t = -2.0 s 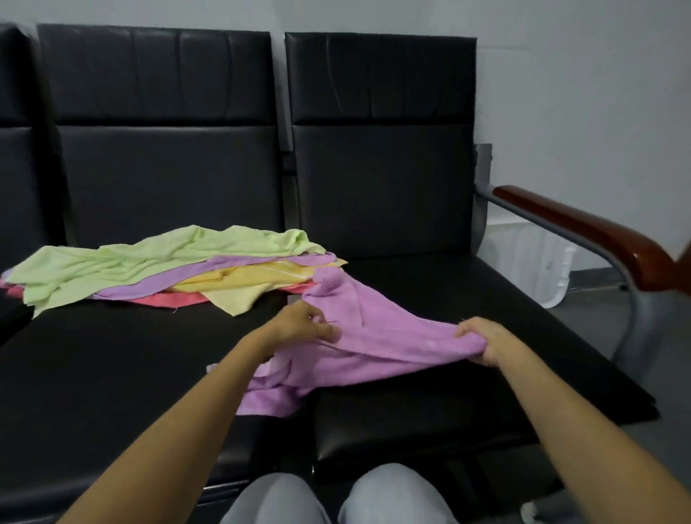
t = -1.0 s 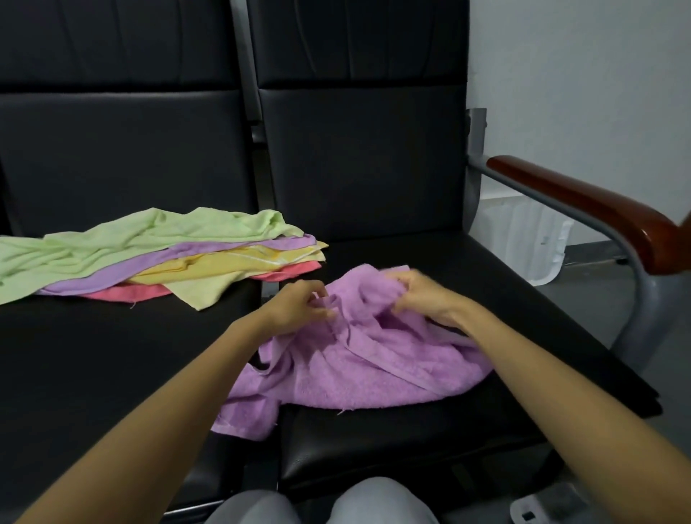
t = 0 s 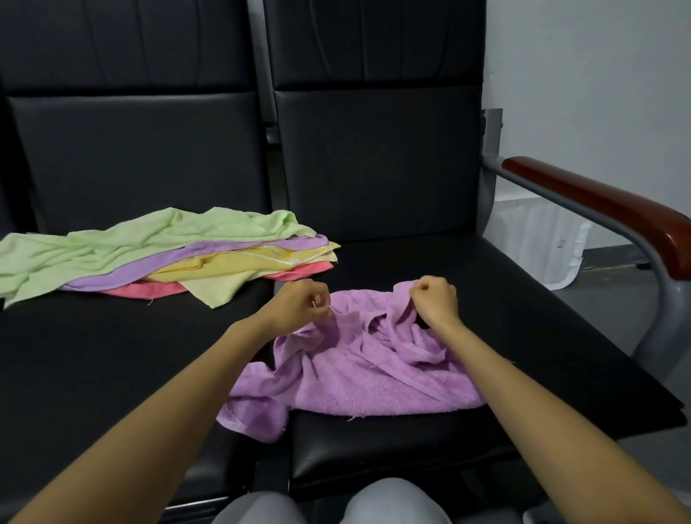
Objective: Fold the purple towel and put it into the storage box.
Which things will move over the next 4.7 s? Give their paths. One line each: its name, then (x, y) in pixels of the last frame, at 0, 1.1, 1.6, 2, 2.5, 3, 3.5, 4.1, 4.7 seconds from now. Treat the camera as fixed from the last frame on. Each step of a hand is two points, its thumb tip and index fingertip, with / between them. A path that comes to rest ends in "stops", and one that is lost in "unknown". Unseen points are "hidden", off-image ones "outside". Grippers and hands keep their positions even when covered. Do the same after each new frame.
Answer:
pinkish-purple towel: (362, 362) (355, 362) (348, 326) (334, 302) (326, 286) (374, 172) (383, 261) (394, 234) (397, 327)
left hand: (333, 312)/(325, 310) (346, 283)/(351, 277) (299, 215)/(306, 214) (241, 176)/(246, 173) (209, 162)/(212, 164) outside/(145, 3) (230, 79)/(242, 81) (260, 197)/(263, 207) (291, 262)/(290, 271)
right hand: (420, 291)/(412, 299) (352, 279)/(370, 266) (437, 249)/(434, 245) (471, 227)/(464, 226) (484, 201)/(508, 215) outside (544, 97)/(529, 110) (593, 194)/(582, 203) (506, 271)/(508, 282)

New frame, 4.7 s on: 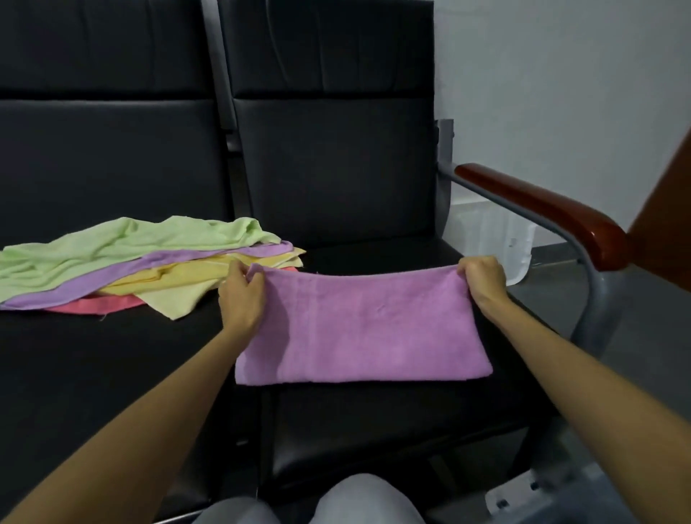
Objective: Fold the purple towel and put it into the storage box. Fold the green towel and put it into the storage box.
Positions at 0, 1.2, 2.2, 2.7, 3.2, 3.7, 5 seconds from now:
pinkish-purple towel: (362, 327) (356, 350) (390, 348) (577, 467) outside outside outside
left hand: (254, 268)/(254, 278) (332, 257)/(335, 260) (346, 327)/(335, 314) (485, 378)/(495, 382) outside outside (651, 471)/(651, 473)
right hand: (460, 268)/(462, 279) (357, 299)/(339, 296) (420, 329)/(444, 313) (594, 435)/(574, 437) outside outside outside

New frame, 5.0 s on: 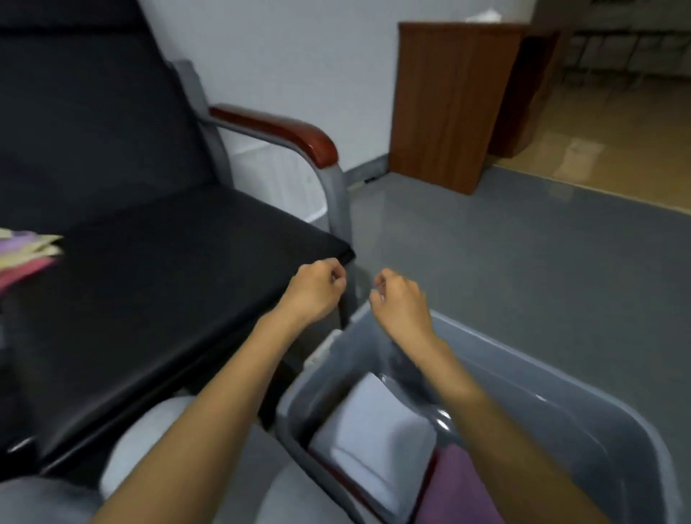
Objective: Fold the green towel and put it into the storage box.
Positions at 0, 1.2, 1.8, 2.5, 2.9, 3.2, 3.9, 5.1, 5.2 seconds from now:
left hand: (341, 276)/(347, 279) outside outside outside outside outside outside outside outside
right hand: (378, 290)/(376, 285) outside outside (102, 251)/(113, 260) outside outside outside outside outside

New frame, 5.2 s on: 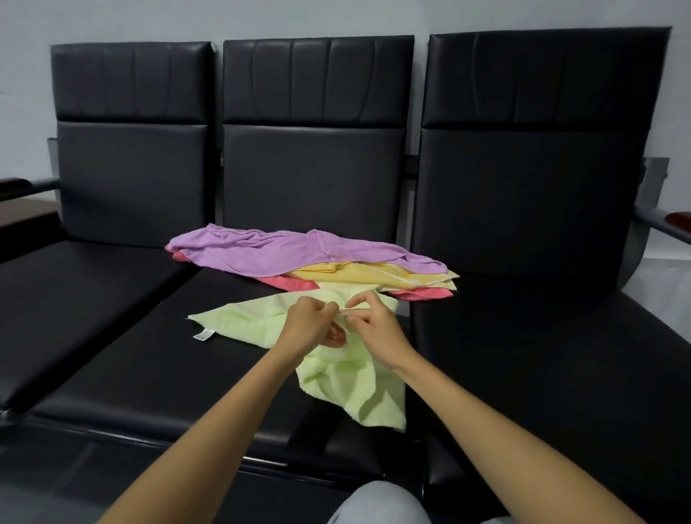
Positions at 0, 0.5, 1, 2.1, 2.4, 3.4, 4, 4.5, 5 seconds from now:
light green towel: (335, 351) (361, 314) (394, 285) (624, 310) (607, 344) (542, 350) (547, 337) (554, 348) (555, 347)
left hand: (328, 310)/(340, 328) (312, 243)/(334, 245) (317, 178)/(335, 175) (449, 128)/(449, 130) (471, 175)/(471, 165) (491, 386)/(490, 373) (434, 359)/(452, 339) (457, 373)/(473, 354) (441, 341)/(483, 335)
right hand: (348, 317)/(346, 309) (427, 297)/(418, 293) (560, 251)/(556, 263) outside outside (642, 394)/(636, 387) outside outside outside

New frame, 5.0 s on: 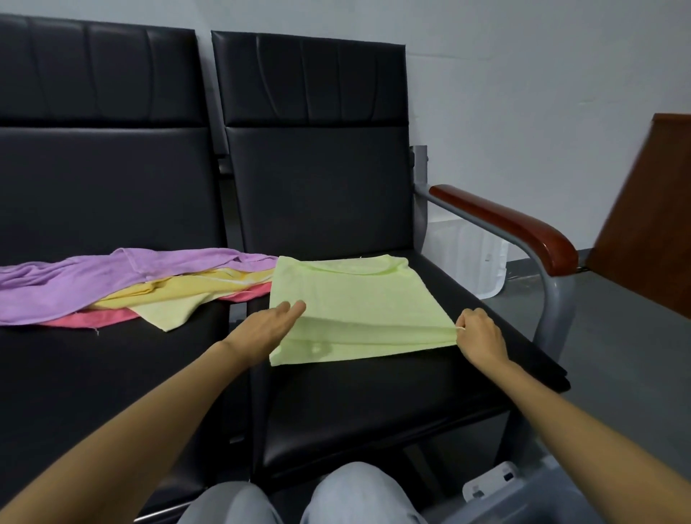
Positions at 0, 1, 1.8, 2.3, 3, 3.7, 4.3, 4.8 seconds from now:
light green towel: (354, 308) (367, 286) (372, 294) (375, 211) (368, 354) (357, 341) (354, 347) (385, 353)
left hand: (265, 332)/(297, 315) (277, 270)/(277, 274) (238, 118)/(242, 142) (248, 137)/(260, 155) (266, 308)/(269, 321) (280, 308)/(262, 303) (284, 289)/(280, 294) (390, 304)/(395, 309)
right hand: (472, 327)/(464, 328) (476, 271)/(474, 274) (536, 120)/(527, 134) (540, 149)/(531, 169) (463, 298)/(476, 308) (427, 297)/(423, 282) (311, 332)/(317, 313) (415, 293)/(405, 326)

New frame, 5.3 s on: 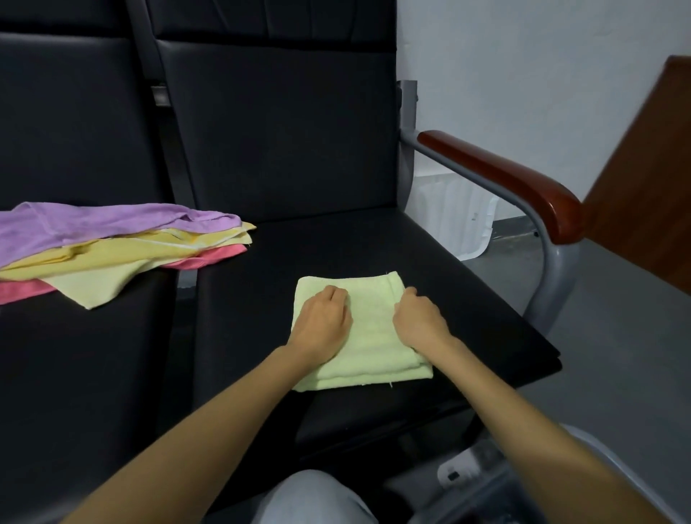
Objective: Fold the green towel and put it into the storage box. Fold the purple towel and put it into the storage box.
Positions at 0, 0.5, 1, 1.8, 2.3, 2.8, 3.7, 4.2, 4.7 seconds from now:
light green towel: (365, 333) (358, 333) (581, 501) outside outside outside hidden hidden hidden
lavender towel: (65, 225) (65, 225) (65, 225) (65, 225) (65, 225) (65, 225) (65, 225) (65, 225) outside
left hand: (344, 301)/(345, 299) (335, 334)/(317, 293) (521, 452)/(527, 455) outside outside outside (255, 294)/(267, 296) (87, 254)/(92, 240) (93, 227)/(91, 227)
right hand: (405, 304)/(409, 293) (381, 325)/(397, 289) (619, 508)/(603, 492) outside outside outside (310, 303)/(308, 299) (156, 264)/(143, 242) (150, 240)/(142, 251)

